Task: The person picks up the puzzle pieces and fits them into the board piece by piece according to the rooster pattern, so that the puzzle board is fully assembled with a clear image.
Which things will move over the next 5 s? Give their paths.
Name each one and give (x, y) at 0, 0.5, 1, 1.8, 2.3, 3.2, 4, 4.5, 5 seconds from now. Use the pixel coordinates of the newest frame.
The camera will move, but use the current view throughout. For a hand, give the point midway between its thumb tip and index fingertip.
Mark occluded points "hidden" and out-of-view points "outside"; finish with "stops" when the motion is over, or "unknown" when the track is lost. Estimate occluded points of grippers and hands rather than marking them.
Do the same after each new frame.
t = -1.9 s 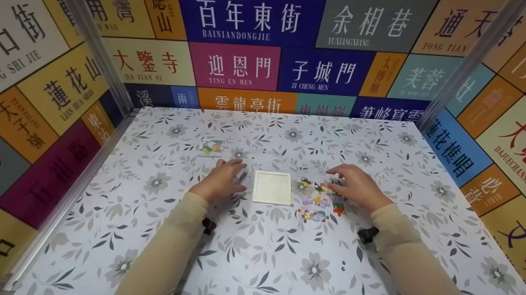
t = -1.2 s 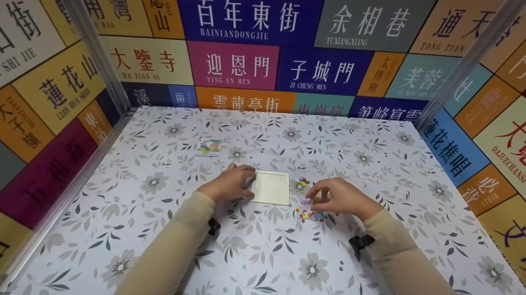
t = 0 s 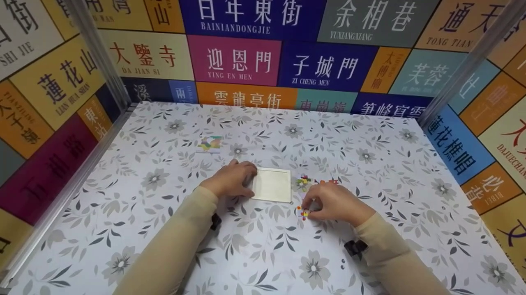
yellow, red and lilac puzzle piece: (303, 213) (302, 212) (299, 206) (291, 190) (285, 184) (273, 180) (265, 178) stops
right hand: (312, 208) (312, 207) (308, 202) (300, 188) (294, 180) (283, 177) (274, 174) (271, 172) (275, 170)

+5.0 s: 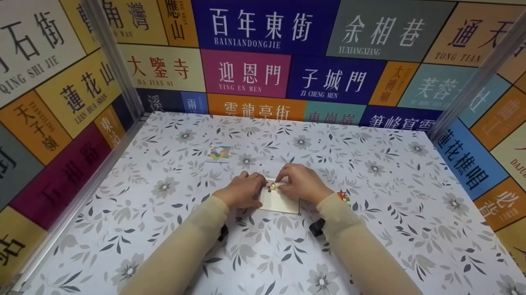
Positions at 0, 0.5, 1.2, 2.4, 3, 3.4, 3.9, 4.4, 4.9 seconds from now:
right hand: (284, 181) (294, 185) (304, 191) (323, 198) (329, 207) (332, 215) (335, 223) stops

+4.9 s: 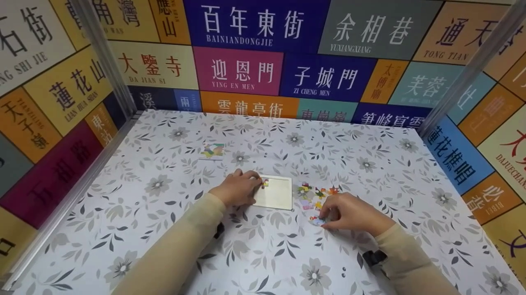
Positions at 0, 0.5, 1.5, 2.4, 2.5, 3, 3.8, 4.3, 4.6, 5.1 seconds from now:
light blue and pink puzzle piece: (317, 220) (315, 220) (301, 204) (289, 192) (288, 192) (281, 187) (273, 184) stops
right hand: (327, 219) (325, 218) (312, 203) (301, 192) (299, 191) (291, 186) (281, 183) stops

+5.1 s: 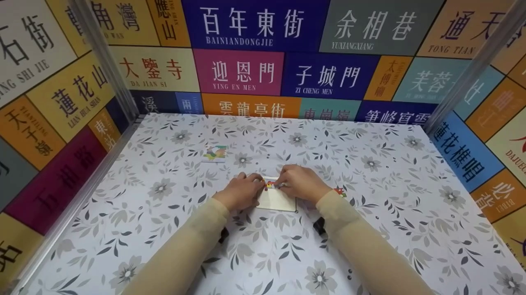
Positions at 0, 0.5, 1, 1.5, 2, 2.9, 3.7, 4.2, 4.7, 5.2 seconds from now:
right hand: (283, 183) (287, 185) (295, 190) (304, 193) (316, 193) (330, 194) (342, 199) (348, 209) (351, 213) (351, 216)

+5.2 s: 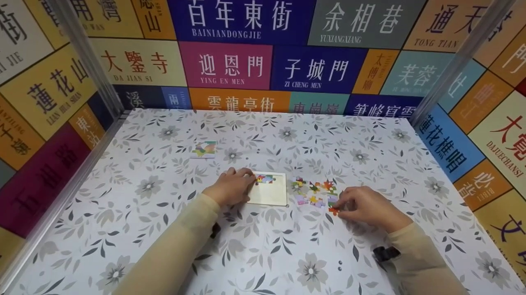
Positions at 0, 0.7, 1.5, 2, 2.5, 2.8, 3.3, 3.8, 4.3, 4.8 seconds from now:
orange and green puzzle piece: (333, 208) (333, 207) (332, 209) (333, 209) (332, 207) (331, 205) (323, 200) (316, 197) (309, 196) (304, 193)
right hand: (341, 208) (340, 208) (338, 206) (339, 206) (339, 206) (336, 203) (331, 198) (325, 195) (316, 192) (311, 190)

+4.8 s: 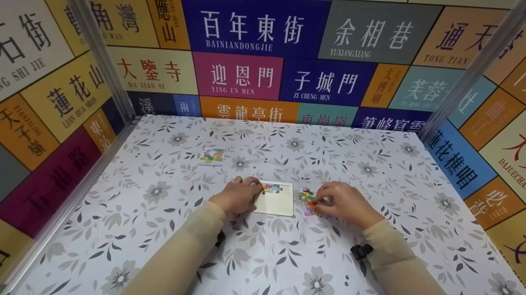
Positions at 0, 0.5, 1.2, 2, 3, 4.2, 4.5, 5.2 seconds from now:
orange and green puzzle piece: (311, 204) (308, 201) (299, 195) (289, 192) (284, 190) stops
right hand: (318, 201) (314, 199) (305, 192) (295, 189) (289, 188) stops

